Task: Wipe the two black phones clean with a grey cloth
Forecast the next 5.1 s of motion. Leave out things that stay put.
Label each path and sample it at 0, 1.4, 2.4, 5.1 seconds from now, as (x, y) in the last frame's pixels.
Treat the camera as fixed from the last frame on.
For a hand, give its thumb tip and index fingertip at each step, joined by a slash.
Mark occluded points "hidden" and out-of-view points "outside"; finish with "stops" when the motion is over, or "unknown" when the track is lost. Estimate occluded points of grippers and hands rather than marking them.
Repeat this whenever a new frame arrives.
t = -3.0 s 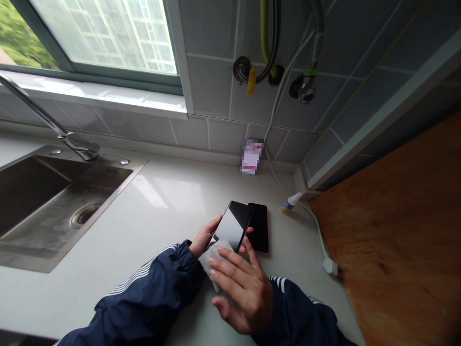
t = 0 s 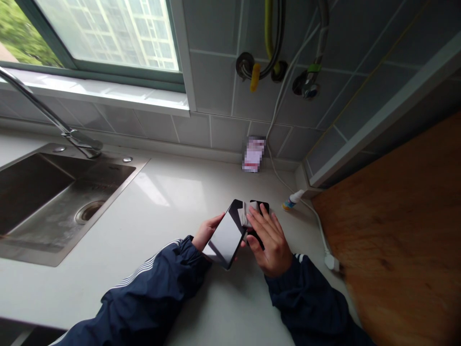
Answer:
black phone: (228, 235) (230, 234) (236, 239) hidden
grey cloth: (249, 214) (243, 222) (251, 220) (252, 220)
left hand: (227, 213)/(248, 223) (227, 219)/(231, 209) (233, 220)/(241, 218) unknown
right hand: (250, 237)/(247, 216) (238, 253)/(235, 225) (240, 247)/(239, 221) (241, 243)/(240, 220)

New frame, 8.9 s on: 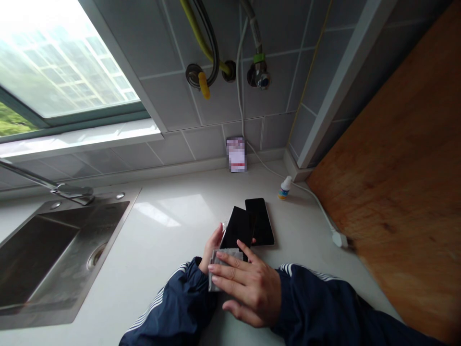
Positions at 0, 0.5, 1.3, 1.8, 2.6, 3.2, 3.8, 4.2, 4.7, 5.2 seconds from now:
black phone: hidden hidden (235, 248) (232, 242) (235, 248) (234, 245) (232, 243) stops
grey cloth: (225, 268) (234, 241) (237, 236) (228, 264) (239, 233) (229, 256) (241, 226) (241, 228) (236, 250) (245, 224)
right hand: (226, 304)/(213, 281) (234, 267)/(223, 245) (234, 262)/(227, 236) (224, 301)/(215, 276) (235, 261)/(228, 233) (227, 301)/(217, 263) (240, 251)/(231, 229) (240, 253)/(232, 233) (239, 285)/(227, 260) (250, 253)/(237, 233)

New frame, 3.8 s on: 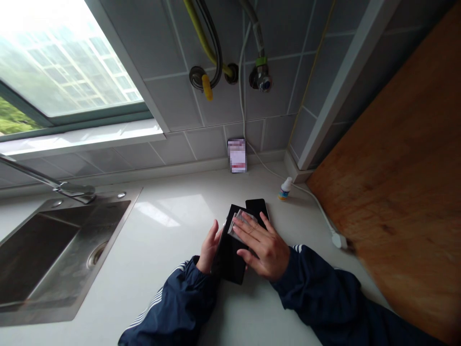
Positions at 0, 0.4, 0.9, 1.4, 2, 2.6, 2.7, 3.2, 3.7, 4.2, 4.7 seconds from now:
black phone: (233, 243) (230, 241) (228, 240) (230, 241) (232, 244) (229, 240) (230, 241) (229, 239) (226, 236) (227, 239) (228, 240)
grey cloth: (241, 226) (242, 228) (237, 249) (246, 224) (244, 221) (239, 229) (242, 223) (240, 231) (235, 237) (238, 218) (239, 219)
right hand: (240, 251)/(232, 229) (240, 253)/(233, 232) (239, 284)/(227, 259) (250, 253)/(238, 232) (247, 257)/(237, 225) (239, 266)/(230, 236) (240, 258)/(233, 228) (239, 262)/(232, 237) (240, 278)/(228, 244) (241, 263)/(232, 229) (242, 254)/(235, 228)

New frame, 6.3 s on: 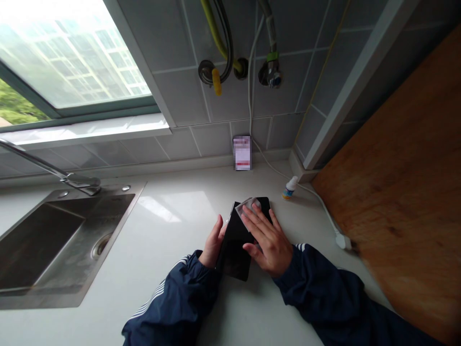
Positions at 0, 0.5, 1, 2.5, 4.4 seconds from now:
grey cloth: (248, 213) (251, 212) (249, 213) (222, 258) (232, 244)
left hand: (224, 216)/(247, 213) (227, 218)/(251, 216) (229, 218)/(254, 219) (211, 215)/(252, 225) (218, 217)/(255, 228)
right hand: (243, 248)/(241, 215) (244, 243)/(243, 213) (242, 248)/(239, 218) (230, 315)/(215, 273) (233, 286)/(223, 251)

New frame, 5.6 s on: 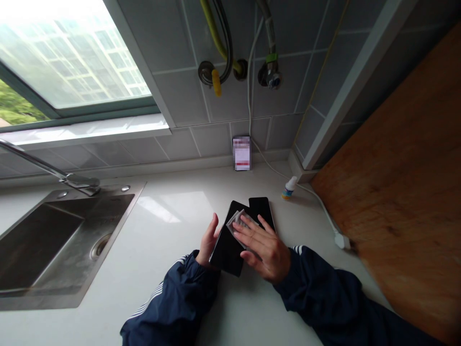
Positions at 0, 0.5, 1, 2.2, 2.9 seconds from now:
black phone: (231, 237) (230, 233) (224, 229) (227, 229) (228, 232)
left hand: (219, 214)/(246, 216) (217, 214)/(243, 215) (212, 209)/(240, 211) stops
right hand: (242, 255)/(233, 234) (240, 260)/(231, 239) (239, 269)/(230, 245) (250, 247)/(231, 231) (253, 238)/(236, 229)

